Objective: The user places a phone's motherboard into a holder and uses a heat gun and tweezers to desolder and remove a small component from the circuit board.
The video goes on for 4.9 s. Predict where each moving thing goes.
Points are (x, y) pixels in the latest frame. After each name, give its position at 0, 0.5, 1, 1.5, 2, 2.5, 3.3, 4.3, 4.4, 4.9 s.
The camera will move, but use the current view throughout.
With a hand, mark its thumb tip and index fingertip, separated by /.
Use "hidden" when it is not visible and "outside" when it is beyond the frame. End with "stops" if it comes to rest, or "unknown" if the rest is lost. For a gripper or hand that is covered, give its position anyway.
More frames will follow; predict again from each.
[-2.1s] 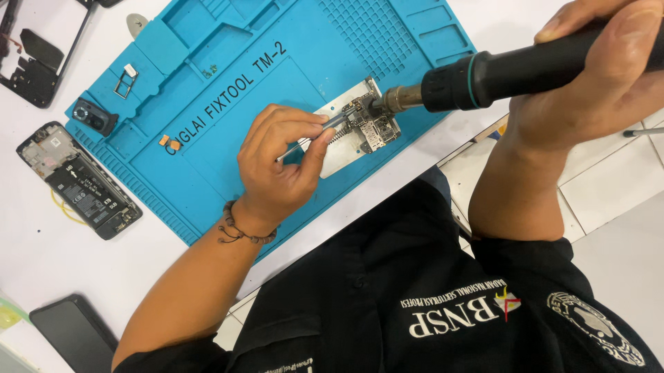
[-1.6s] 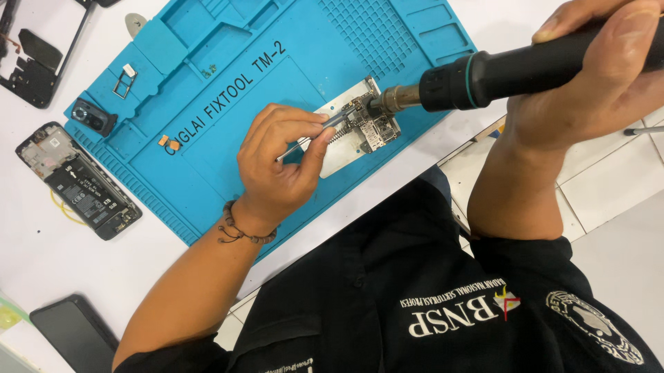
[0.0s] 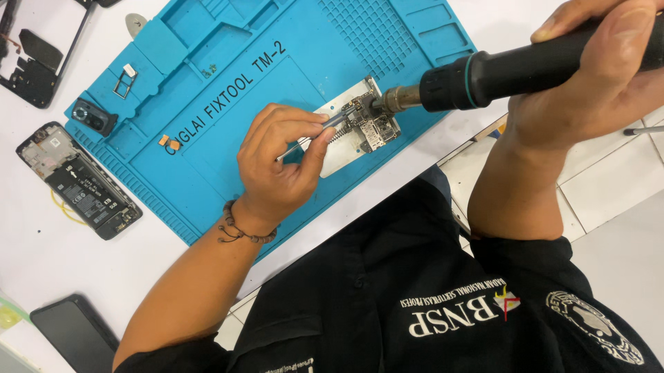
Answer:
black and teal heat gun: (524, 70) (527, 74) (524, 73) (525, 75) (528, 76) (526, 73) (526, 72) (526, 75) (529, 77) (543, 70)
right hand: (635, 8)/(567, 41) (645, 19)/(573, 47) (630, 11)/(562, 46) (633, 14)/(564, 48) (633, 12)/(570, 46) (633, 12)/(567, 42) (626, 13)/(571, 43) (630, 17)/(563, 49) (632, 15)/(565, 50) outside/(636, 8)

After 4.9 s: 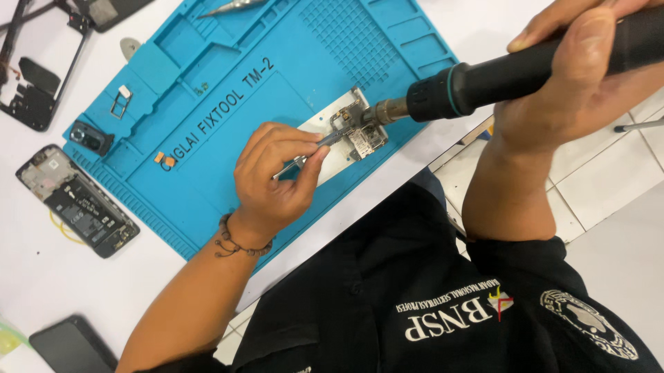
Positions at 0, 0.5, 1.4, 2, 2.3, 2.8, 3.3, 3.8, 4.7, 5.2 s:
black and teal heat gun: (508, 78) (539, 70) (510, 77) (509, 78) (507, 77) (508, 79) (537, 73) (557, 71) (503, 76) (503, 77)
metal tweezers: (313, 150) (308, 151) (312, 150) (313, 149) (313, 149) (314, 147) (307, 147) (302, 144) (315, 148) (314, 148)
left hand: (325, 145)/(316, 149) (321, 144)/(310, 151) (324, 145)/(314, 149) (325, 145)/(316, 148) (325, 146)/(316, 148) (326, 144)/(317, 147) (318, 143)/(308, 149) (311, 139)/(299, 146) (327, 144)/(316, 148) (327, 145)/(316, 149)
right hand: (598, 11)/(586, 19) (604, 12)/(600, 19) (592, 15)/(592, 13) (595, 14)/(588, 17) (598, 14)/(587, 16) (598, 18)/(588, 17) (605, 13)/(606, 11) (622, 16)/(620, 16) (588, 13)/(585, 14) (587, 14)/(583, 17)

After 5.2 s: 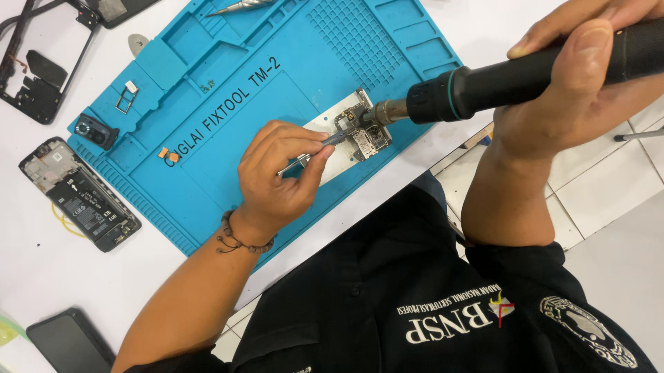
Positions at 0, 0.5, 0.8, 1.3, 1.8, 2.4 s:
black and teal heat gun: (508, 83) (509, 84) (511, 86) (514, 82) (564, 76) (513, 81)
left hand: (331, 146)/(320, 149) (332, 145)/(321, 148) (331, 145)/(321, 149) (328, 145)/(320, 148) (317, 140)/(307, 145) (325, 144)/(316, 149)
right hand: (593, 22)/(589, 25) (595, 27)/(591, 26) (594, 24)/(588, 28) (604, 19)/(602, 19) (605, 26)/(610, 28) (596, 26)/(590, 24)

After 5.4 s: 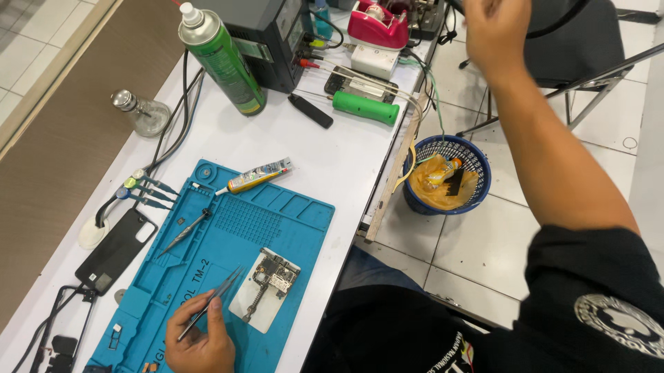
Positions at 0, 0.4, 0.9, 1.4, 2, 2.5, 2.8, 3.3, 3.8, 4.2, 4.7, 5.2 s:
metal tweezers: (210, 304) (199, 299) (187, 302) (187, 314) (189, 318) (181, 317) (191, 313) (185, 319) (195, 321) (201, 322) stops
left hand: (212, 297)/(205, 300) (200, 292)/(188, 296) (188, 294)/(178, 293) (190, 302)/(181, 308) (194, 309)/(182, 311) (188, 307)/(175, 311) (195, 303)/(187, 307) (192, 306)/(182, 310) (199, 310)/(190, 313) (204, 314)/(199, 316) (210, 314)/(202, 315) (210, 316)/(203, 315)
right hand: (473, 18)/(482, 17) (411, 289)/(405, 271) (390, 305)/(377, 276) (388, 299)/(376, 273) (388, 299)/(376, 273) (391, 298)/(377, 272) (392, 302)/(379, 274) stops

